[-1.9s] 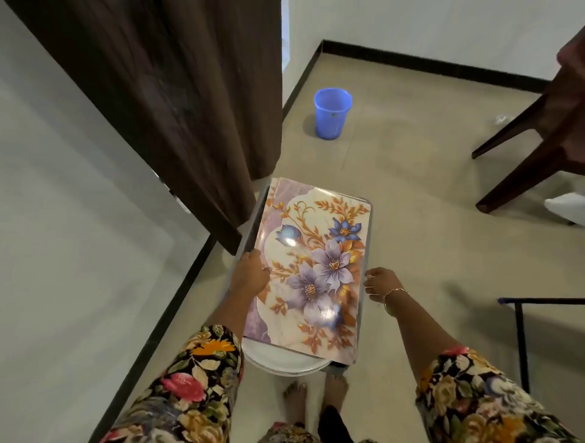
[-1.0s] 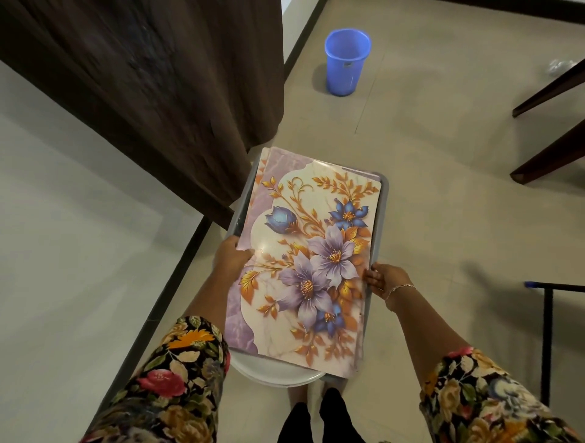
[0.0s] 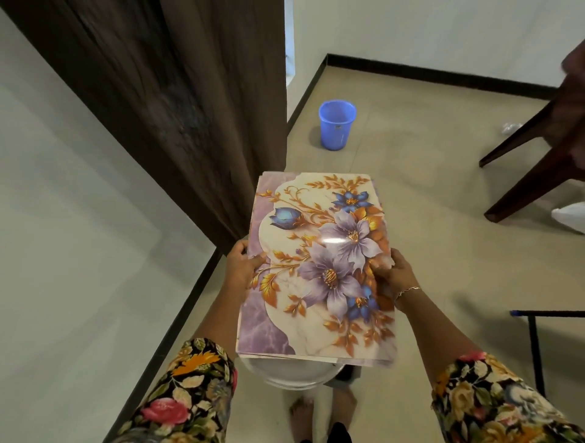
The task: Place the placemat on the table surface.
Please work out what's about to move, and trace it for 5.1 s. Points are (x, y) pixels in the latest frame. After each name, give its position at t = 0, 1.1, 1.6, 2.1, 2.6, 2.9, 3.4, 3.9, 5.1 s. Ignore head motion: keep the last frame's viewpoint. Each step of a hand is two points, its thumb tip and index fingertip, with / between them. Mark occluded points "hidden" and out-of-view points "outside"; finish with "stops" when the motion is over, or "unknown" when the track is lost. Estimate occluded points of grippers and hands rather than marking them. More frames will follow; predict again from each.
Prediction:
floral placemat: (317, 265) outside hidden hidden outside outside outside outside outside
left hand: (267, 250)/(257, 246) outside outside outside outside outside outside outside outside
right hand: (373, 269)/(374, 254) outside unknown

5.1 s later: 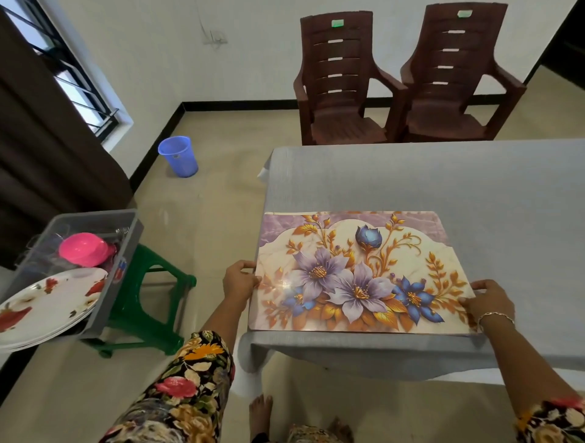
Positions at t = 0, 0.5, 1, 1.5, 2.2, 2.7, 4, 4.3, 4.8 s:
floral placemat: (358, 269) (360, 270) (366, 263) (391, 241) (524, 254) (564, 272) (555, 270) (551, 269) (554, 274)
left hand: (259, 281)/(256, 271) (263, 277)/(254, 275) (281, 274)/(267, 264) (301, 242)/(296, 230) (465, 240)/(464, 229) (548, 250)/(542, 242) outside outside outside
right hand: (458, 297)/(471, 290) (463, 296)/(475, 293) (480, 288)/(483, 278) (541, 264)/(549, 262) outside outside outside outside outside

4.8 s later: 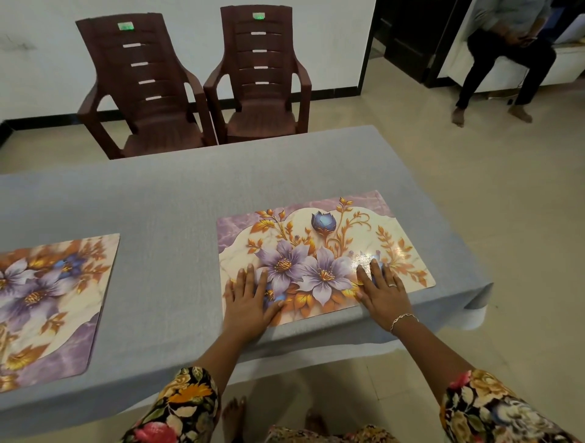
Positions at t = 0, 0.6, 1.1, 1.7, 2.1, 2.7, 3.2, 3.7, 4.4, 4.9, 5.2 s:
floral placemat: (317, 258) (320, 260) outside outside outside outside outside outside outside outside hidden
floral placemat: (48, 309) (48, 309) (48, 309) (48, 309) (48, 309) (53, 314) (52, 309) (58, 309) (25, 274) (16, 275) outside
left hand: (284, 300)/(257, 269) (283, 300)/(261, 273) (279, 304)/(258, 267) (92, 346)/(80, 320) outside outside outside outside outside outside outside
right hand: (356, 282)/(362, 276) (359, 283)/(364, 264) (355, 299)/(360, 283) (188, 322)/(187, 313) (71, 334)/(81, 307) (86, 306)/(119, 294) (91, 302)/(109, 289) (100, 301)/(117, 295) outside/(61, 261) (19, 295)/(21, 284) (24, 263)/(23, 244)

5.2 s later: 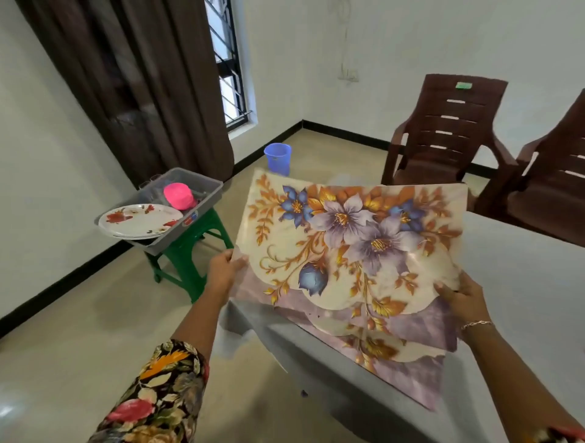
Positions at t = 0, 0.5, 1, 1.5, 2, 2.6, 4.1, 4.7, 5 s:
floral placemat: (347, 256) (225, 224) (144, 189) (193, 151) (264, 142) (321, 113) (470, 184) (432, 201) (422, 217)
left hand: (246, 260)/(247, 259) (166, 260)/(172, 253) (120, 216)/(128, 213) (173, 167)/(175, 166) (241, 152)/(247, 154) (302, 118)/(304, 117) (464, 178)/(467, 190) (506, 210)/(513, 218) (501, 230)/(501, 238)
right hand: (432, 284)/(434, 267) (297, 243)/(302, 232) (186, 193)/(211, 194) (238, 173)/(239, 168) (292, 167)/(301, 165) (338, 136)/(347, 135) (399, 196)/(402, 203) (363, 197)/(357, 205) (354, 201)/(349, 209)

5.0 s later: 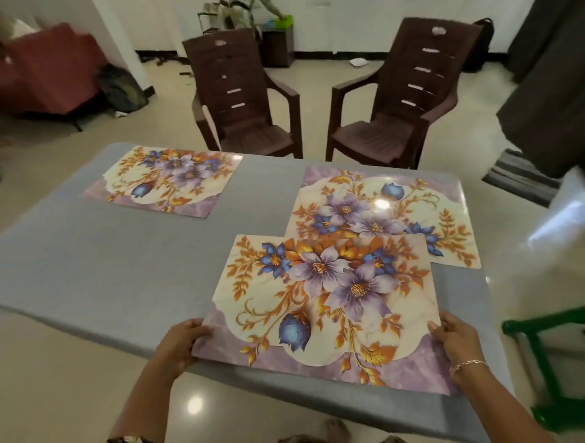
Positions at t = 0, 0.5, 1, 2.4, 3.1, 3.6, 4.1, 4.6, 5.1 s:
floral placemat: (324, 303) (322, 314) (316, 314) (296, 293) (188, 274) (138, 263) (129, 256) (127, 256) (120, 256)
left hand: (213, 330)/(214, 327) (200, 316)/(196, 316) (195, 312)/(192, 314) (161, 290)/(163, 283) (9, 284)/(15, 283) outside (20, 273)/(19, 254) (14, 275)/(12, 251) outside/(7, 253)
right hand: (432, 326)/(429, 316) (418, 350)/(425, 342) (407, 345)/(416, 338) (354, 350)/(386, 334) (230, 277)/(238, 267) (139, 272)/(154, 264) (74, 280)/(103, 261) (76, 286)/(105, 273) (68, 286)/(102, 276)

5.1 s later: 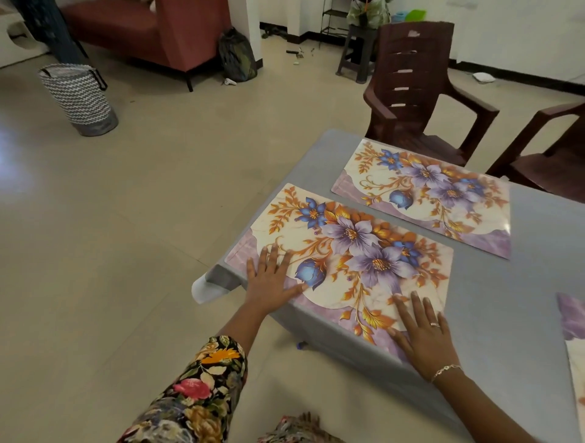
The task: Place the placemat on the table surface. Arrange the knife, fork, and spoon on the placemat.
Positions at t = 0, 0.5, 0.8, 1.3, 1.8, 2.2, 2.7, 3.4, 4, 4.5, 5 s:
floral placemat: (347, 265) (340, 264) (341, 265) (329, 264) (329, 264) (329, 264) (329, 264) (329, 264) (329, 264) (329, 264) hidden
floral placemat: (574, 352) (574, 352) (574, 352) (574, 352) (574, 352) outside outside outside outside (560, 370) (560, 370)
left hand: (309, 282)/(289, 246) (307, 286)/(287, 248) (309, 284)/(286, 246) (344, 278)/(316, 278) (549, 365)/(505, 343) outside outside outside outside outside outside
right hand: (392, 316)/(401, 305) (397, 317)/(404, 305) (399, 318)/(405, 292) (429, 334)/(434, 316) outside outside outside outside outside outside outside

